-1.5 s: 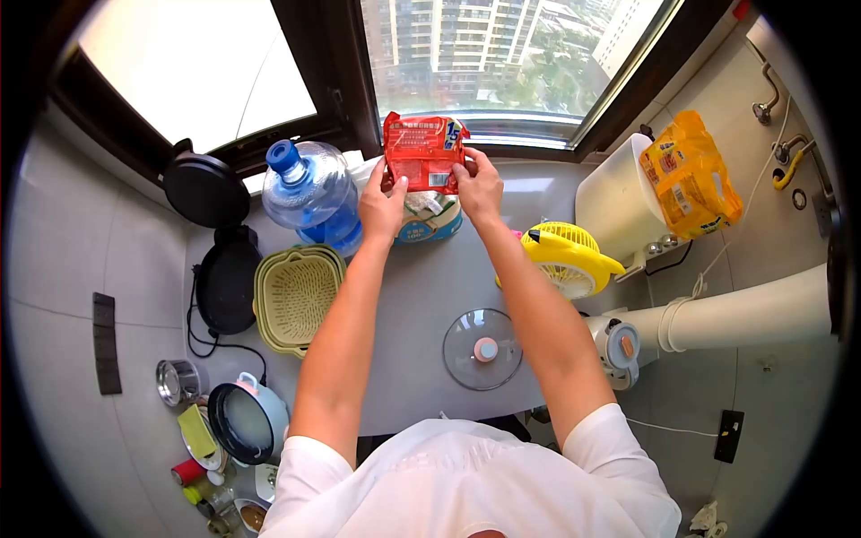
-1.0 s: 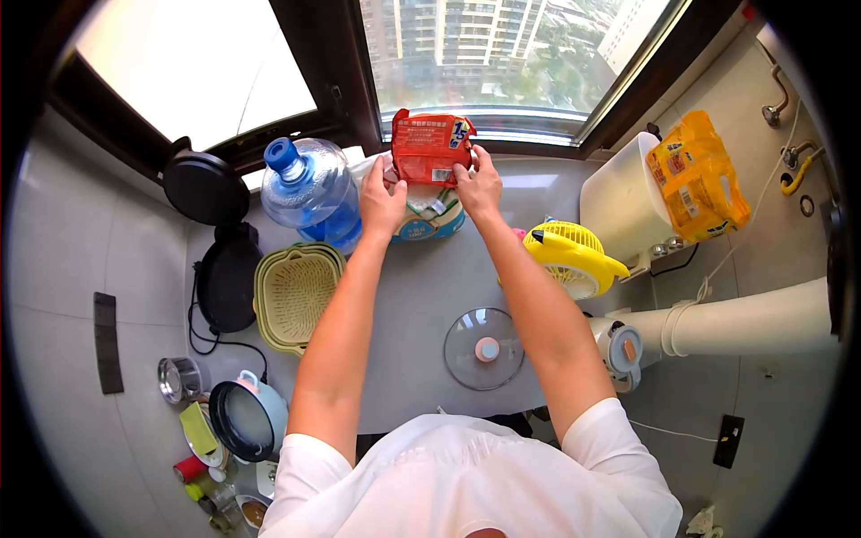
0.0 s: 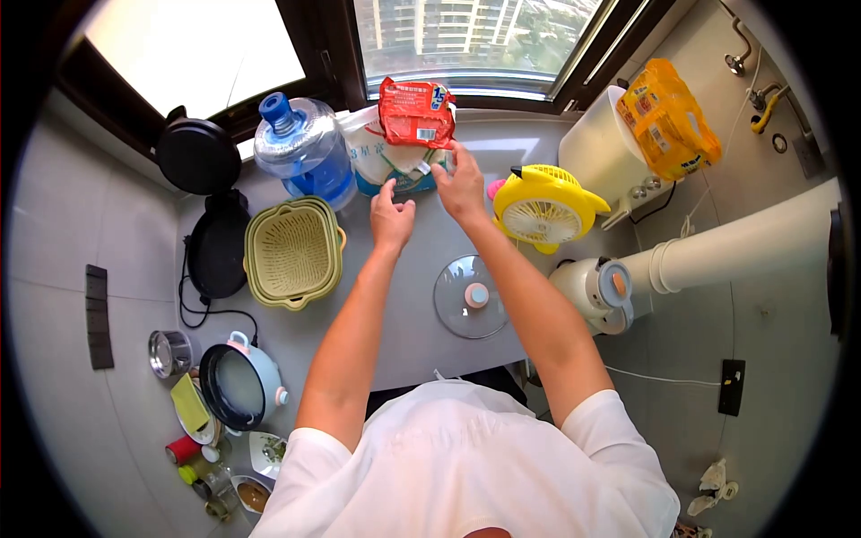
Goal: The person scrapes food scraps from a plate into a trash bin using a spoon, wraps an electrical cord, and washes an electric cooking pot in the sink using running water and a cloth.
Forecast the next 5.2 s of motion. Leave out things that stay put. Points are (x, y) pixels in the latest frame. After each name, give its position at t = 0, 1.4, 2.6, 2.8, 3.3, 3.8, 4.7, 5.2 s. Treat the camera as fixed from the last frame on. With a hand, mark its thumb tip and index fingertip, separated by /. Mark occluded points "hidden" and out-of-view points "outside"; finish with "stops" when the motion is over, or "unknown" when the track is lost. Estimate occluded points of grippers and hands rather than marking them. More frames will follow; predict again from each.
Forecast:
stack of green colander baskets: (293, 252) (293, 252) (318, 256) (336, 249) (372, 244) stops
left hand: (411, 202)/(392, 181) (338, 376)/(325, 369) (296, 305)/(281, 294) (312, 296)/(300, 282) (341, 288)/(322, 272) (379, 355)/(369, 340) (330, 500)/(325, 494) (291, 475)/(290, 468)
right hand: (436, 167)/(455, 142) (319, 295)/(338, 281) (357, 258)/(367, 239) (382, 254)/(391, 234) (434, 254)/(445, 245) (473, 317)/(477, 306) (318, 456)/(312, 447) (282, 442)/(283, 432)

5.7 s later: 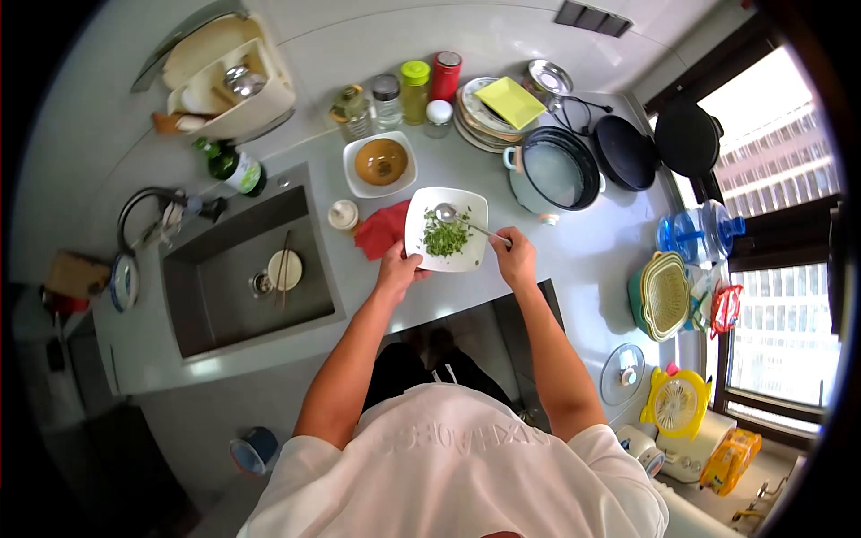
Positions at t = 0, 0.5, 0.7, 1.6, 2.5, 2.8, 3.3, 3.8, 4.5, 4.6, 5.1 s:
white square plate: (445, 229) (310, 319) (241, 377) (215, 499) (234, 482) (233, 477) (236, 478) stops
metal spoon: (467, 223) (328, 308) (255, 369) (222, 492) (239, 482) (241, 475) (235, 464) stops
left hand: (421, 256)/(420, 241) (306, 351)/(301, 334) (255, 404)/(247, 389) (231, 505)/(230, 503) (244, 485)/(244, 484) (243, 482)/(243, 480) (246, 482)/(246, 481) (247, 483)/(248, 482) stops
right hand: (495, 238)/(502, 233) (354, 308)/(336, 304) (273, 365)/(263, 362) (215, 477)/(214, 482) (237, 471)/(237, 472) (241, 466)/(241, 467) (237, 460)/(238, 459) stops

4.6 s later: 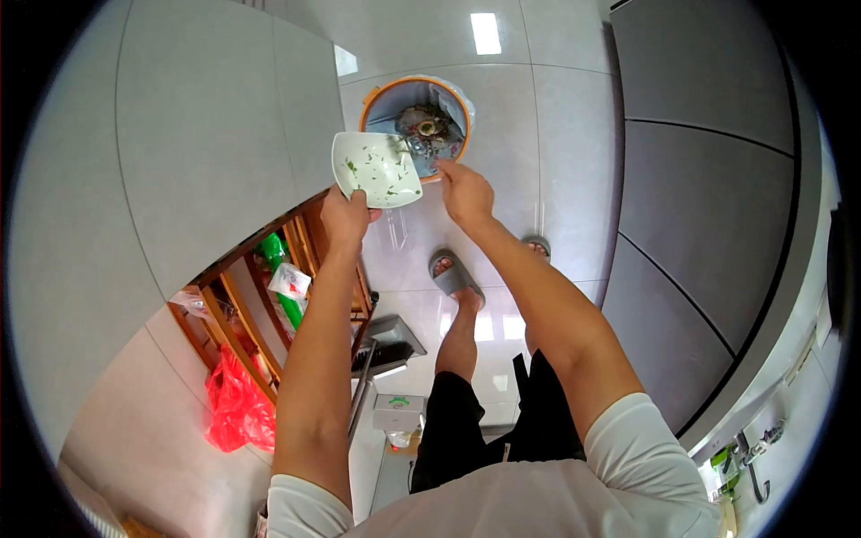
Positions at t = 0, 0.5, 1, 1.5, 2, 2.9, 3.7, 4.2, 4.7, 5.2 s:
white square plate: (377, 169) (367, 172) (368, 182) (438, 251) outside (628, 528) (621, 490) (627, 505) stops
metal spoon: (420, 153) (414, 159) (390, 188) (506, 325) outside (595, 499) (606, 501) stops
left hand: (360, 193)/(360, 181) (354, 198)/(353, 186) (355, 226)/(350, 200) (404, 374)/(393, 316) outside outside (614, 521)/(630, 500) outside outside outside
right hand: (440, 175)/(435, 166) (440, 178)/(438, 171) (437, 220)/(428, 206) (558, 507)/(615, 470) outside outside outside outside outside outside

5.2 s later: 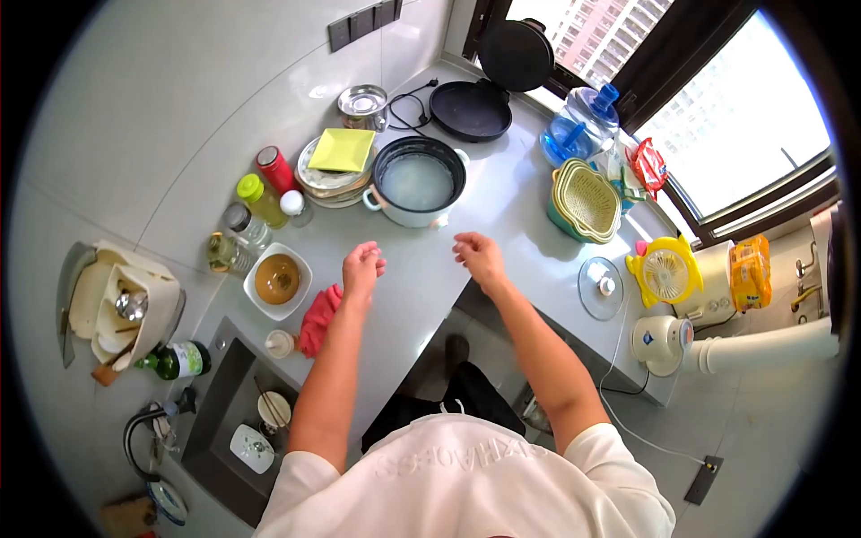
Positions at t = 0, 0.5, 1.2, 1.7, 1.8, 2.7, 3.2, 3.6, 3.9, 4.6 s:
light blue electric cooking pot: (417, 180) (412, 184) (414, 187) (415, 194) (414, 196) (314, 396) (267, 501) (252, 508) (246, 504) (234, 501)
black power cord: (409, 114) (409, 114) (417, 124) (429, 122) (434, 139) stops
left hand: (374, 251)/(377, 245) (365, 200)/(371, 203) (365, 197)/(378, 200) (362, 203)/(376, 203) (362, 206)/(376, 206) (276, 461)/(291, 454) outside (215, 529)/(221, 530) (201, 514)/(205, 512) (185, 504)/(189, 502)
right hand: (461, 246)/(455, 241) (475, 158)/(468, 160) (445, 172)/(445, 172) (474, 156)/(468, 168) (465, 157)/(459, 170) (338, 342)/(338, 352) (268, 471)/(271, 473) (262, 485)/(261, 480) (261, 486)/(260, 491) (253, 489)/(253, 495)

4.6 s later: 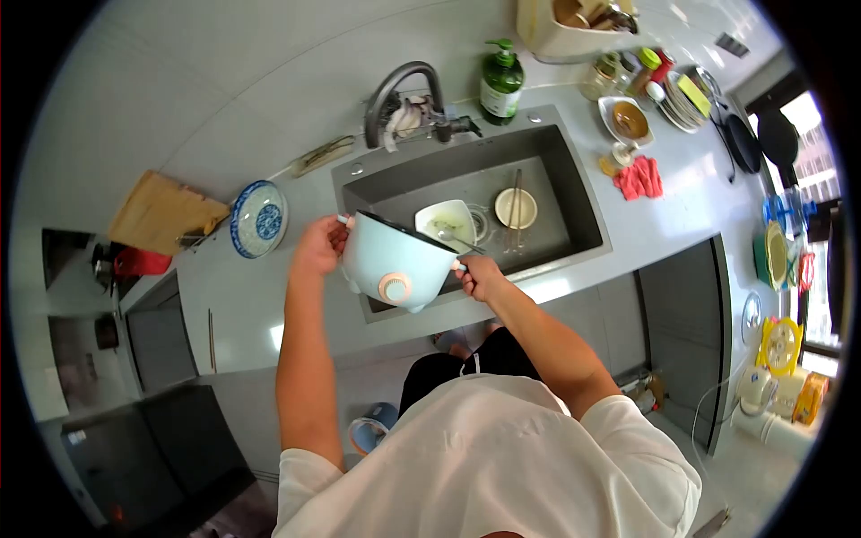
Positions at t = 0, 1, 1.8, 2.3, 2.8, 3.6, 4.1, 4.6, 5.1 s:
light blue electric cooking pot: (398, 261) (309, 259) stops
black power cord: (727, 148) (727, 148) (727, 148) (727, 148) (727, 148) (727, 148) (727, 148) (727, 134) (724, 123)
red cloth: (638, 178) (638, 178) (638, 178) (638, 178) (640, 173) (757, 239) (746, 249) (739, 240) (739, 240)
left hand: (335, 214)/(343, 218) (253, 270)/(254, 263) (583, 243)/(587, 232) (641, 228)/(637, 216) (643, 195)/(647, 178) (760, 227)/(767, 226) (735, 199)/(738, 194) (726, 163)/(725, 160) (730, 128)/(729, 133)
right hand: (461, 257)/(456, 263) (348, 250)/(355, 240) (621, 283)/(615, 277) (680, 255)/(676, 246) (661, 189)/(660, 189) (763, 251)/(766, 250) (753, 224)/(751, 223) (738, 173)/(739, 176) (737, 169)/(731, 162)

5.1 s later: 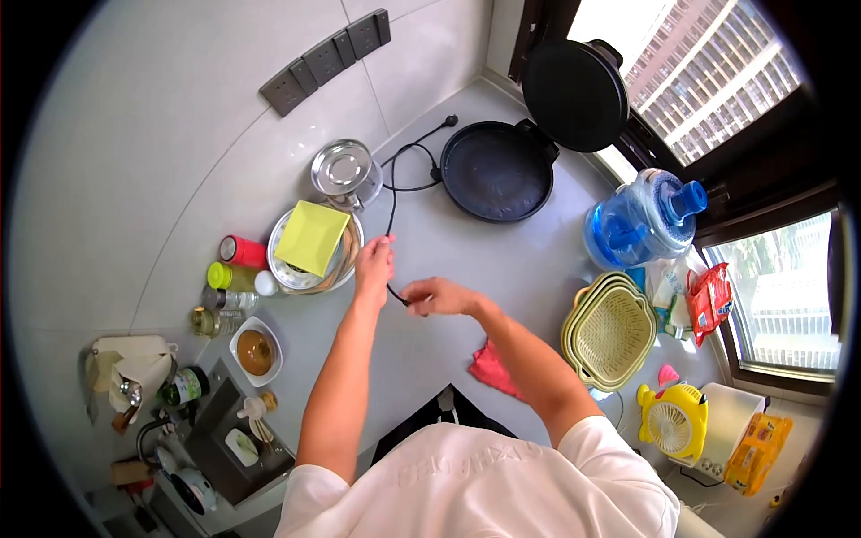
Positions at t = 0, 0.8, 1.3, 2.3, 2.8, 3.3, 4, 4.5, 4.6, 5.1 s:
black power cord: (393, 215) (414, 250) (432, 207) (227, 502) outside outside outside outside outside outside
left hand: (384, 238)/(393, 241) (394, 265)/(383, 245) (407, 245)/(415, 234) (231, 530)/(231, 522) outside outside outside outside outside outside
right hand: (416, 308)/(405, 300) (431, 253)/(427, 261) (468, 217)/(450, 226) (256, 533)/(241, 521) outside outside outside outside outside outside

